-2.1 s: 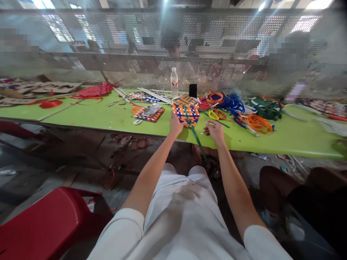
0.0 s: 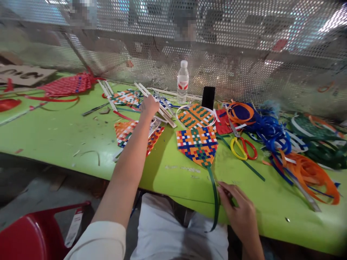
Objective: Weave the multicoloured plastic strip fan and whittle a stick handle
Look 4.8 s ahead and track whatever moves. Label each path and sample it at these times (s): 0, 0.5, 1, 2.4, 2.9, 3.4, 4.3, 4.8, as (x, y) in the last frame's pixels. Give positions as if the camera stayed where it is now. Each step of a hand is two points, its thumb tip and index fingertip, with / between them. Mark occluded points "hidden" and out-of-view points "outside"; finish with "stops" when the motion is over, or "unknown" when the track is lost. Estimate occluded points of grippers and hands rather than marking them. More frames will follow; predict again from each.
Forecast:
slim metal utility knife: (95, 109) (95, 109) (97, 109) (230, 124) (229, 125) (227, 127) stops
pale flat bamboo stick: (155, 105) (155, 105) (155, 105) (152, 103) (143, 101) (128, 90) (138, 100) (138, 100)
left hand: (156, 103)/(152, 99) (102, 109)/(107, 107) (92, 112)/(92, 112) (164, 111)/(158, 106) (148, 104)/(145, 104) (141, 93)/(130, 92) unknown
right hand: (219, 190)/(216, 184) (219, 190)/(220, 185) (218, 190)/(219, 184) (227, 132)/(221, 138) (224, 134)/(220, 139) (222, 135)/(220, 142) stops

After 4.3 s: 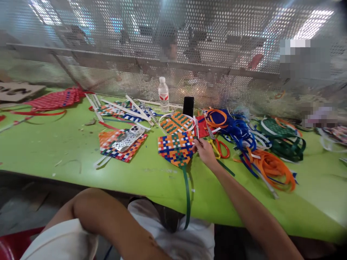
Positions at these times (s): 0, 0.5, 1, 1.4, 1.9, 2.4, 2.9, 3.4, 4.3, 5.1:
slim metal utility knife: (197, 131) (198, 132) (199, 131) (200, 131) (201, 130) (207, 140) (207, 206) (187, 226) (171, 257) (194, 224)
pale flat bamboo stick: (139, 110) (139, 110) (139, 110) (139, 111) (144, 119) (153, 133) (168, 196) (161, 199) (168, 224) (185, 253)
right hand: (193, 139)/(195, 146) (194, 139)/(195, 146) (195, 138)/(196, 145) (196, 137)/(197, 144) (197, 137)/(197, 142) (204, 142)/(202, 142) (202, 200)/(205, 203) (178, 219)/(186, 220) (174, 251)/(183, 251) (196, 227)/(202, 218)

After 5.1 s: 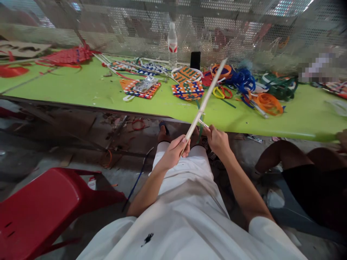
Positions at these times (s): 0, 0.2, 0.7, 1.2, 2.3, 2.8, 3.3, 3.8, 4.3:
slim metal utility knife: (204, 125) (203, 128) (200, 126) (197, 129) (201, 124) (196, 125) (191, 116) (204, 94) (200, 97)
pale flat bamboo stick: (204, 105) (198, 102) (203, 106) (201, 107) (200, 109) (199, 102) (195, 95) (212, 74) (214, 76)
left hand: (188, 138)/(188, 146) (186, 136)/(186, 144) (188, 138)/(186, 147) (187, 137)/(186, 146) (187, 135)/(186, 144) (187, 129)/(185, 137) (187, 120)/(185, 129) (193, 96)/(192, 102) (196, 99)/(192, 106)
right hand: (205, 127)/(208, 132) (205, 135)/(207, 139) (202, 133)/(205, 138) (202, 132)/(204, 137) (203, 127)/(204, 135) (198, 125)/(199, 133) (193, 118)/(197, 127) (205, 94)/(206, 105) (200, 98)/(202, 105)

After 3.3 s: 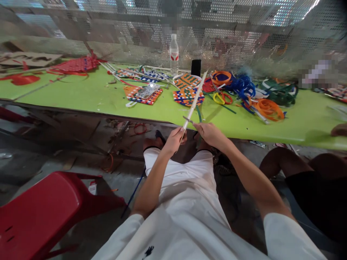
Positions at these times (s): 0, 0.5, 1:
slim metal utility knife: (191, 122) (204, 101) (201, 103)
pale flat bamboo stick: (195, 103) (212, 81) (214, 84)
left hand: (187, 126)/(185, 135) (194, 103)/(192, 108) (196, 106)/(192, 112)
right hand: (193, 124)/(197, 132) (205, 100)/(207, 112) (201, 104)/(202, 111)

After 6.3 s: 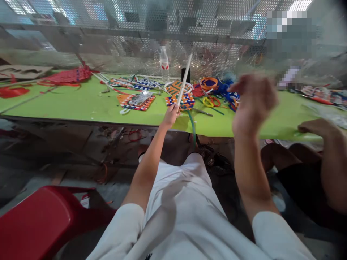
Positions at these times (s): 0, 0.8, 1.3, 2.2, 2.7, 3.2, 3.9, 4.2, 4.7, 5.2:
slim metal utility knife: (203, 113) (194, 110) (193, 111) (194, 111) (194, 110) (194, 111) (194, 111) (196, 107) (200, 110) (196, 109)
pale flat bamboo stick: (184, 82) (195, 86) (194, 82) (197, 86) (195, 91) (195, 89) (196, 90) (197, 91) (194, 86) (196, 90)
left hand: (178, 106)/(180, 111) (184, 108)/(182, 114) (185, 108)/(182, 114) (185, 109)/(184, 115) stops
right hand: (227, 89)/(225, 81) (193, 110)/(192, 112) (192, 112)/(191, 115) (191, 112)/(194, 118) (192, 109)/(196, 115) (191, 112)/(195, 118) (191, 112)/(194, 117) (195, 107)/(199, 113) stops

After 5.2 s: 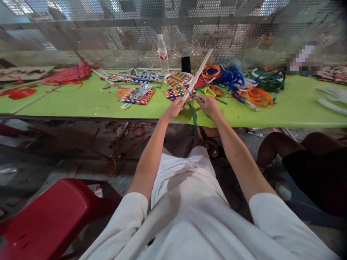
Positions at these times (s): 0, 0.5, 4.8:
slim metal utility knife: (197, 97) (202, 94) (216, 61)
pale flat bamboo stick: (196, 77) (198, 79) (139, 62)
right hand: (195, 98)/(199, 103) (199, 94)/(202, 101) (216, 63)/(213, 75)

